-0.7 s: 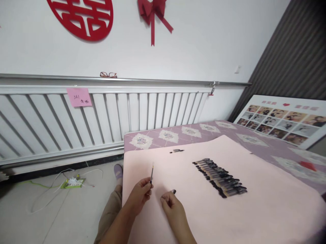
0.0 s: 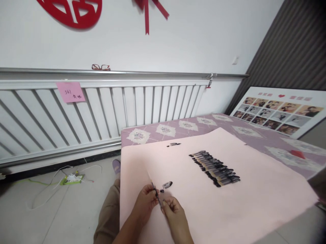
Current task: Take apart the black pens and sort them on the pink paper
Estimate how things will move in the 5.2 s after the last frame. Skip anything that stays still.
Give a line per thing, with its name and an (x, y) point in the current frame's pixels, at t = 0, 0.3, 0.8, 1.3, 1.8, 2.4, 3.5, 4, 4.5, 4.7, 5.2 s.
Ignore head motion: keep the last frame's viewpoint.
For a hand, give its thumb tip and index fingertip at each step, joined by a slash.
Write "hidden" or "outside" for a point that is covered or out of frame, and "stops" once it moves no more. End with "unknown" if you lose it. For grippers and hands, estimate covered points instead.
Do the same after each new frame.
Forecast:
left hand: (158, 191)/(155, 189) (156, 190)/(153, 188) (154, 189)/(151, 187) (157, 193)/(154, 184) (155, 189)/(150, 184) (157, 193)/(153, 188) (158, 194)/(155, 190) stops
right hand: (162, 200)/(165, 206) (165, 199)/(166, 204) (161, 202)/(162, 204) (160, 197)/(159, 195) (159, 199)/(159, 199) (159, 197)/(158, 196) (157, 198)/(157, 200) stops

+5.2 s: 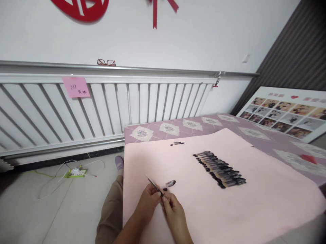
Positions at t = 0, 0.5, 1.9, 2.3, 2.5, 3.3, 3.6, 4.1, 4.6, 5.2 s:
clear pen barrel with black grip: (155, 186) (154, 186) (154, 186) (154, 186) (154, 186) (153, 186) (152, 185) (156, 185) (167, 199) (168, 200)
small black pen end plug: (165, 189) (165, 189) (165, 189) (165, 189) (165, 189) (165, 189) (165, 189) (169, 186) (174, 183) (175, 188)
left hand: (162, 194)/(160, 189) (163, 193)/(160, 189) (163, 193)/(160, 189) (162, 193)/(160, 189) (163, 193)/(160, 189) (163, 192)/(160, 188) (160, 189)/(156, 186) (164, 196)/(161, 189) (167, 216)/(171, 207) (162, 213)/(168, 215)
right hand: (163, 196)/(162, 199) (163, 193)/(162, 202) (163, 195)/(162, 204) (162, 196)/(163, 199) (164, 195)/(162, 202) (165, 192)/(162, 201) (169, 191)/(164, 188) (172, 188)/(169, 188) (175, 180)/(171, 177) (175, 187)/(171, 185)

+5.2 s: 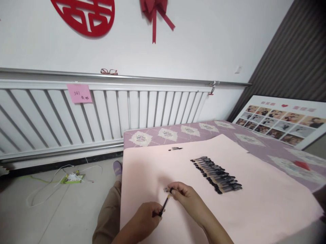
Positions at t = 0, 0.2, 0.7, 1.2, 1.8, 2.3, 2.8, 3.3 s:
clear pen barrel with black grip: (165, 204) (163, 203) (159, 196) (160, 197) (160, 199) (161, 200) stops
small black pen end plug: (171, 190) (175, 191) (175, 197) (175, 203) (174, 208) (176, 209) (176, 211) hidden
left hand: (159, 217)/(165, 219) (154, 212)/(159, 211) (149, 193)/(146, 191) (149, 189)/(147, 188) (149, 188)/(148, 189) (150, 188)/(149, 187) (150, 189)/(149, 189) (150, 190)/(149, 190)
right hand: (172, 190)/(168, 188) (175, 191)/(171, 190) (174, 197)/(172, 194) (175, 201)/(176, 212) (172, 207)/(174, 209) (173, 208)/(174, 212) (176, 208)/(176, 221) (174, 210)/(177, 222)

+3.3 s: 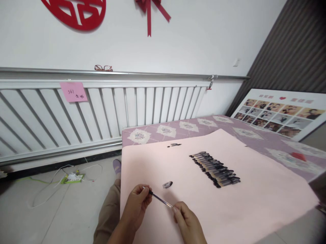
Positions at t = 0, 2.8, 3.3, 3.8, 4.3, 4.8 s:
clear pen barrel with black grip: (160, 199) (161, 200) (161, 200) (160, 204) (146, 203) (149, 212)
small silver pen tip: (144, 187) hidden (153, 186) (148, 182) (144, 178) (155, 189)
small black pen end plug: hidden hidden hidden hidden (147, 223) (142, 232)
left hand: (149, 187)/(148, 187) (153, 184)/(156, 182) (153, 184)/(156, 182) (153, 188)/(154, 191) (148, 187)/(152, 188) (154, 197)/(157, 198)

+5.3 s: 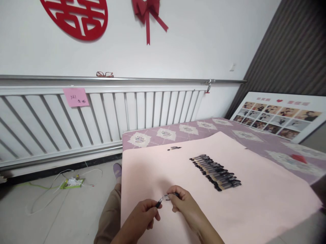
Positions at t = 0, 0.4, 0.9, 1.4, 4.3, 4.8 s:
clear pen barrel with black grip: (152, 213) (157, 217) (159, 215) (165, 213) hidden hidden
clear pen cap with black clip: (172, 197) (166, 208) (164, 200) (164, 189) hidden hidden
clear pen with black grip and end: (174, 149) (174, 149) (174, 149) (174, 149) hidden (164, 178)
left hand: (156, 209)/(162, 207) (160, 221)/(166, 213) (161, 203)/(161, 208) (163, 195)/(163, 196) unknown
right hand: (169, 194)/(168, 194) (166, 208)/(163, 208) (167, 198)/(163, 197) (169, 208)/(169, 210) unknown

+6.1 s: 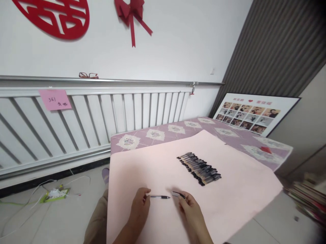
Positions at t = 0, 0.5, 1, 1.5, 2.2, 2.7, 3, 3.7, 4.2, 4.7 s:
clear pen with black grip and end: (158, 197) (159, 197) (154, 214) (151, 214) (135, 203) (136, 204) (136, 207) (137, 204) stops
clear pen cap with black clip: (178, 195) (180, 201) (164, 203) (165, 206) (154, 218) (157, 222) (157, 221) (157, 213) (159, 213) (160, 213)
left hand: (147, 196)/(150, 191) (156, 198)/(159, 200) (156, 215)/(156, 216) (151, 216)/(153, 209) (145, 206)/(146, 204) (147, 207)/(147, 206) (150, 211)/(149, 207) (148, 205)/(147, 204) stops
right hand: (178, 194)/(177, 192) (185, 198)/(186, 199) (162, 201)/(163, 207) (163, 201)/(162, 206) (154, 204)/(151, 221) (155, 203)/(152, 223) (154, 203)/(153, 220) (155, 205)/(154, 219) (154, 205)/(154, 218) (152, 207)/(153, 215)

